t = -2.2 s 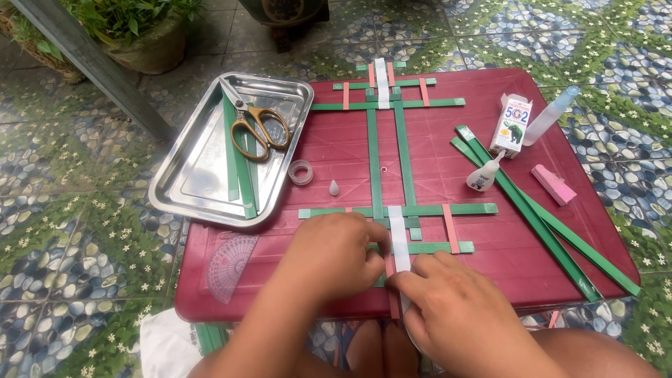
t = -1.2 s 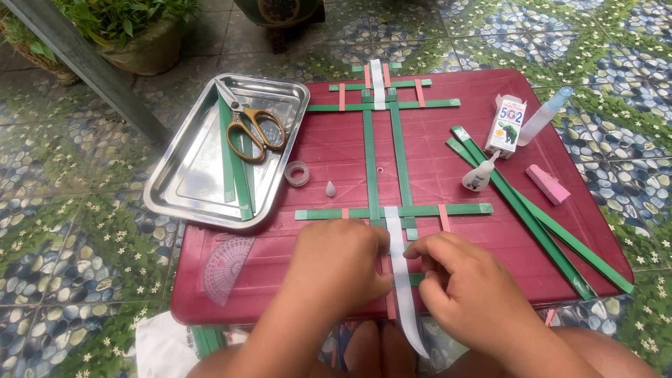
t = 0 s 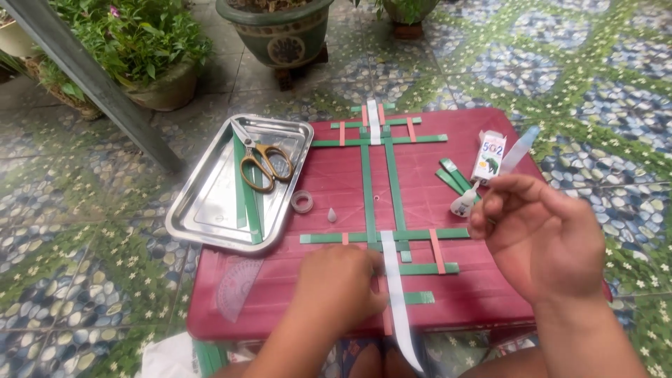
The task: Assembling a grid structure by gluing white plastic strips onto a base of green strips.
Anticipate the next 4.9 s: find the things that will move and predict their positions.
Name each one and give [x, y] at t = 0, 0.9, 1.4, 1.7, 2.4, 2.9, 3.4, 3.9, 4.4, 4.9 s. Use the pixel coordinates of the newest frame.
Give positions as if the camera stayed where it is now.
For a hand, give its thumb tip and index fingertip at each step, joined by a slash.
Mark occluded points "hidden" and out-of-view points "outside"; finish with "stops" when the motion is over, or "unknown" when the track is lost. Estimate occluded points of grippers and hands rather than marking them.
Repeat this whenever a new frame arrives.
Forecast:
right hand: [546, 191]/[499, 184] [503, 199]/[469, 197] [502, 199]/[467, 197] [499, 198]/[465, 196] [497, 198]/[463, 197] [495, 201]/[460, 198] [495, 200]/[460, 199] [494, 200]/[460, 199] stops

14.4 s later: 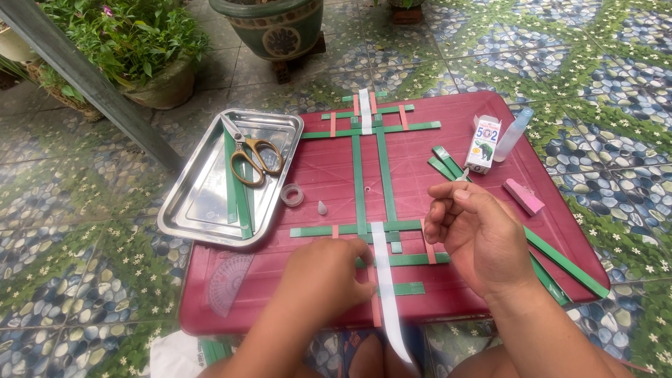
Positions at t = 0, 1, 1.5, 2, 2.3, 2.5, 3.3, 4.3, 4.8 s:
left hand: [369, 286]/[366, 268] [371, 284]/[366, 270] [368, 270]/[367, 257] [351, 265]/[350, 258] [352, 265]/[350, 262] [353, 266]/[352, 257] [353, 266]/[349, 263] [353, 268]/[351, 255] [354, 277]/[351, 281]
right hand: [461, 194]/[434, 193] [459, 196]/[432, 194] [458, 195]/[430, 196] [435, 207]/[416, 207] [421, 234]/[410, 229] [418, 247]/[409, 237] [394, 276]/[371, 267] [422, 270]/[415, 258] [428, 294]/[412, 288]

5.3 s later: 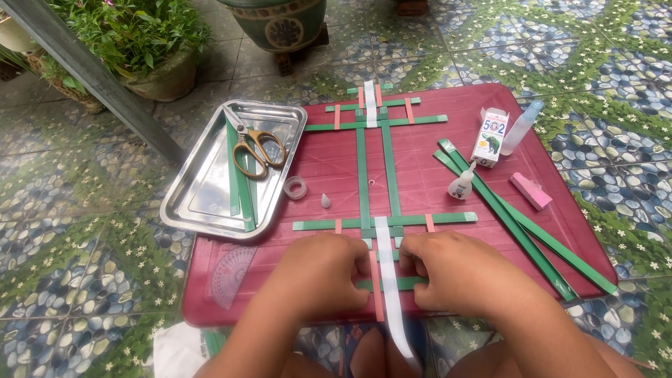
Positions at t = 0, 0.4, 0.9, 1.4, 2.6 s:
grid of green, pink and white strips: [380, 205] [379, 204] [381, 204] [381, 202] [392, 198]
left hand: [356, 294]/[355, 284] [356, 292]/[360, 282] [368, 236]/[361, 225] [384, 202]/[369, 188] [420, 203]/[378, 176]
right hand: [430, 290]/[418, 279] [429, 286]/[421, 274] [416, 257]/[417, 254] [422, 237]/[418, 234] [429, 237]/[430, 241]

